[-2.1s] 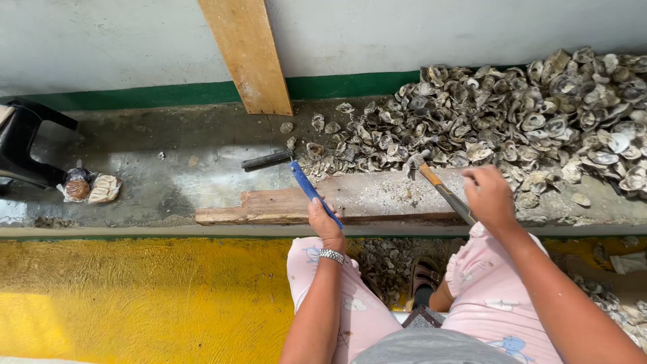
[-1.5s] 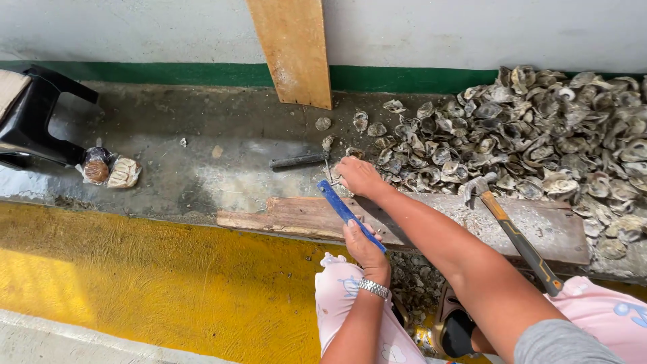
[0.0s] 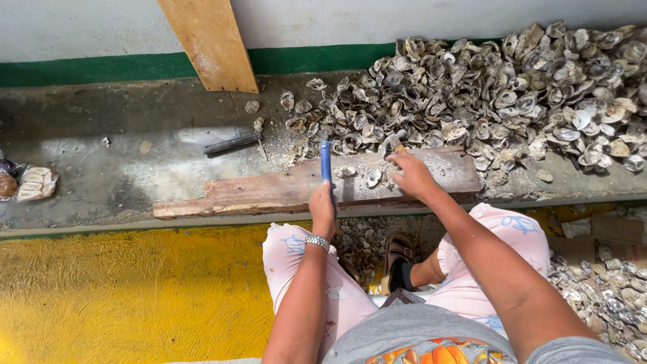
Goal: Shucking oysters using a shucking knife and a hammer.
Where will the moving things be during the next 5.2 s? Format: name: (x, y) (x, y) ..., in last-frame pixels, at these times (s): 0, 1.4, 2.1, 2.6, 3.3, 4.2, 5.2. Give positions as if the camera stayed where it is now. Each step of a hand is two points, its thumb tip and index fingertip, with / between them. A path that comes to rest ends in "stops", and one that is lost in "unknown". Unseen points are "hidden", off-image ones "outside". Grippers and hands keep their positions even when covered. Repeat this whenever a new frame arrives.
blue-handled shucking tool: (327, 174) (374, 180) (377, 178) (385, 192) (332, 190) (334, 183) (337, 182)
claw hammer with orange and black handle: (406, 158) (440, 177) (440, 173) (438, 181) (438, 181) (422, 178) (376, 189)
round oyster shell: (373, 178) (373, 178) (373, 178) (409, 185) (631, 242) hidden hidden
left hand: (324, 182)/(334, 191) (369, 192)/(361, 200) (369, 192)/(367, 205) (379, 213)/(378, 218) (329, 202)/(338, 209) (332, 196)/(332, 204) (336, 197)/(333, 207)
right hand: (392, 179)/(389, 161) (435, 199)/(441, 200) (433, 188)/(445, 179) (409, 183)/(411, 195) (611, 224)/(607, 227) (423, 205)/(428, 195) (395, 211)/(390, 204)

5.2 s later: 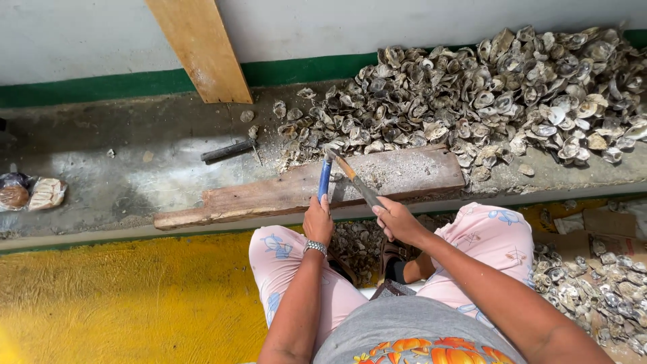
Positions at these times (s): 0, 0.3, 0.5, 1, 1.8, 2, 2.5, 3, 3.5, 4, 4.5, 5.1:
blue-handled shucking tool: (325, 180) (335, 183) (356, 186) (370, 196) (312, 191) (300, 195) (295, 187) (269, 178) (260, 191) (261, 193) (259, 195) (258, 200)
claw hammer with orange and black handle: (358, 183) (414, 160) (428, 165) (427, 165) (427, 165) (427, 165) (426, 159) (485, 134) (477, 142) stops
small oval oyster shell: (335, 177) (335, 177) (335, 177) (394, 186) (499, 179) (625, 205) hidden hidden hidden hidden hidden hidden
left hand: (324, 195)/(322, 205) (332, 198)/(330, 207) (349, 202)/(347, 209) (362, 212)/(359, 214) (312, 201)/(321, 208) (312, 199)/(314, 207) (308, 206)/(305, 212) (284, 183)/(283, 188) (273, 192)/(275, 196) (275, 195)/(275, 198) (272, 194)/(268, 192) (271, 198)/(267, 196)
right hand: (378, 204)/(374, 198) (424, 183)/(432, 173) (427, 186)/(442, 175) (388, 187)/(393, 196) (496, 186)/(496, 195) (582, 201)/(569, 204) (423, 180)/(434, 176) (471, 149)/(486, 148) (394, 187)/(400, 146) (399, 210)/(392, 161) (416, 197)/(399, 164) (408, 205)/(402, 161)

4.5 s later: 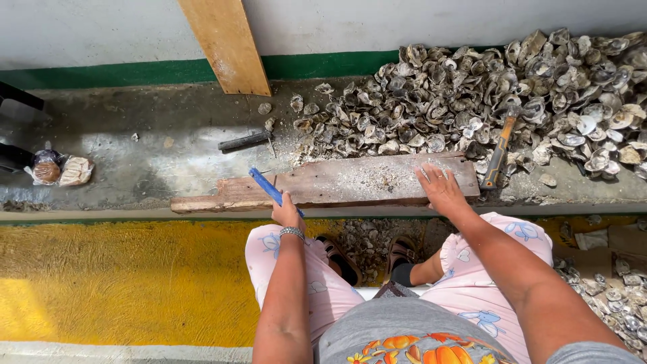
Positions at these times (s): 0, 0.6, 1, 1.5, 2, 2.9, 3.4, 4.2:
blue-handled shucking tool: (273, 192) (272, 198) (275, 198) (275, 189) (284, 169) (283, 187) (304, 181) (321, 184)
left hand: (286, 192)/(282, 190) (284, 197)/(281, 194) (287, 197)/(283, 195) (287, 190)/(286, 186) (296, 176)/(287, 175) (296, 192)/(284, 190) (312, 195)/(305, 191) (334, 197)/(333, 201)
right hand: (432, 204)/(416, 169) (423, 212)/(419, 166) (421, 207)/(407, 161) (415, 217)/(409, 170) (418, 196)/(413, 166) (415, 227)/(400, 202) (425, 204)/(415, 181) (420, 212)/(423, 202)

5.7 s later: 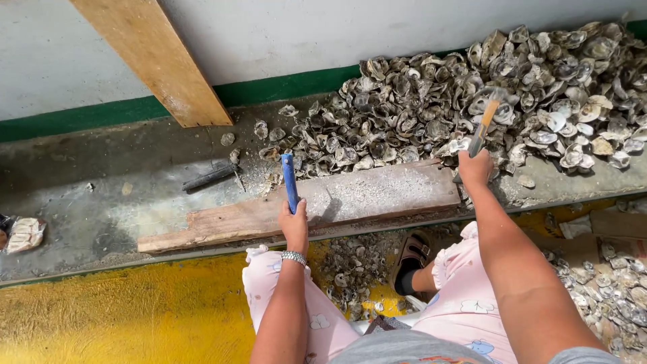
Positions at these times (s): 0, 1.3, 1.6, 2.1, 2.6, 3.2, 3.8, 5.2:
blue-handled shucking tool: (291, 186) (306, 188) (306, 188) (326, 196) (298, 189) (291, 201) (291, 201) (296, 189)
claw hammer with orange and black handle: (479, 135) (413, 163) (413, 163) (415, 160) (427, 208) (390, 207) (375, 209) (384, 256)
grey cupped oyster shell: hidden (351, 182) (342, 194) (342, 194) (342, 194) (344, 193) (342, 195) (325, 206)
left hand: (303, 199)/(301, 205) (313, 202)/(309, 209) (312, 203)/(309, 208) (324, 208)/(319, 216) (298, 205)/(289, 198) (339, 199)/(334, 197) (339, 198)/(335, 195) (295, 206)/(289, 199)
right hand: (463, 151)/(473, 156) (362, 172)/(357, 172) (353, 192)/(353, 187) (407, 176)/(418, 168) (416, 186)/(407, 191) (380, 199)/(387, 206) (366, 205)/(371, 212) (362, 243)/(366, 231)

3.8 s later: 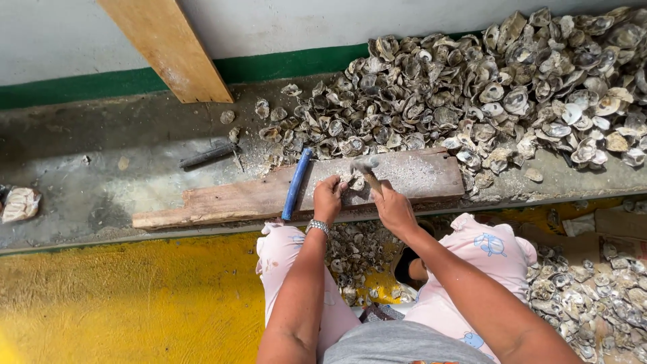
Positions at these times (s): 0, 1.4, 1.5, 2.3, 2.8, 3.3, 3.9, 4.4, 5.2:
blue-handled shucking tool: (296, 184) (301, 172) (313, 179) (326, 185) (328, 186) (343, 200) (335, 217) (325, 203) (325, 203)
claw hammer with orange and black handle: (383, 195) (390, 238) (391, 235) (369, 201) (405, 175) (399, 177) stops
grey cupped oyster shell: (349, 180) (333, 190) (333, 190) (333, 190) (333, 190) (367, 198) (389, 227) (386, 227) (605, 245)
left hand: (345, 183)/(341, 181) (300, 189)/(294, 182) (307, 196)/(302, 187) (319, 202)/(312, 190) (320, 206)/(314, 194) (334, 226)/(331, 208) (327, 239)/(323, 220) (321, 227)/(316, 210) (322, 225)/(317, 212)
right hand: (374, 191)/(378, 199) (368, 230)/(372, 218) (373, 227)/(375, 211) (359, 180)/(348, 176) (396, 172)/(405, 167) (363, 188)/(364, 167) (387, 206)/(390, 189) (389, 208)/(388, 189) (594, 227)/(593, 216)

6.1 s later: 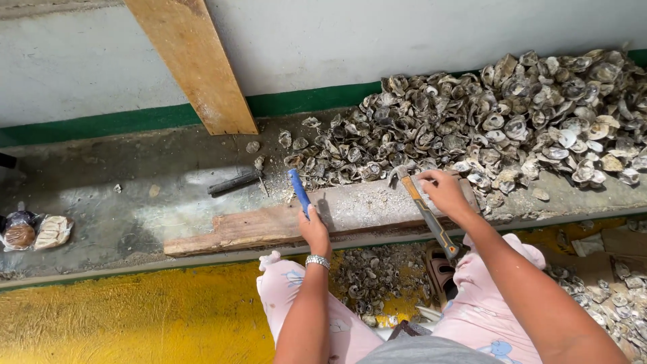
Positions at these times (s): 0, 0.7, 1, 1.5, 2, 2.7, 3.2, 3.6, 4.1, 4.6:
blue-handled shucking tool: (302, 196) (297, 190) (301, 190) (318, 193) (308, 205) stops
claw hammer with orange and black handle: (422, 207) (422, 207) (422, 207) (422, 207) (422, 207) (397, 214) (383, 214) (386, 217) (382, 224) (387, 222)
pale jagged oyster shell: hidden (331, 151) (345, 158) (373, 195) (367, 216) (351, 209) (349, 209) (348, 211) stops
left hand: (310, 206)/(314, 207) (311, 205)/(310, 204) (314, 204)/(314, 203) (324, 211)/(311, 203) (360, 216)/(360, 210) (344, 214)/(339, 208) (342, 213)/(339, 210) stops
right hand: (423, 183)/(419, 178) (334, 153)/(337, 151) (354, 155)/(348, 157) (383, 191)/(382, 195) (370, 211)/(367, 209) (385, 206)/(389, 209) (374, 208)/(376, 215) (378, 207)/(379, 205) (371, 216)/(373, 215) (376, 217)/(378, 216)

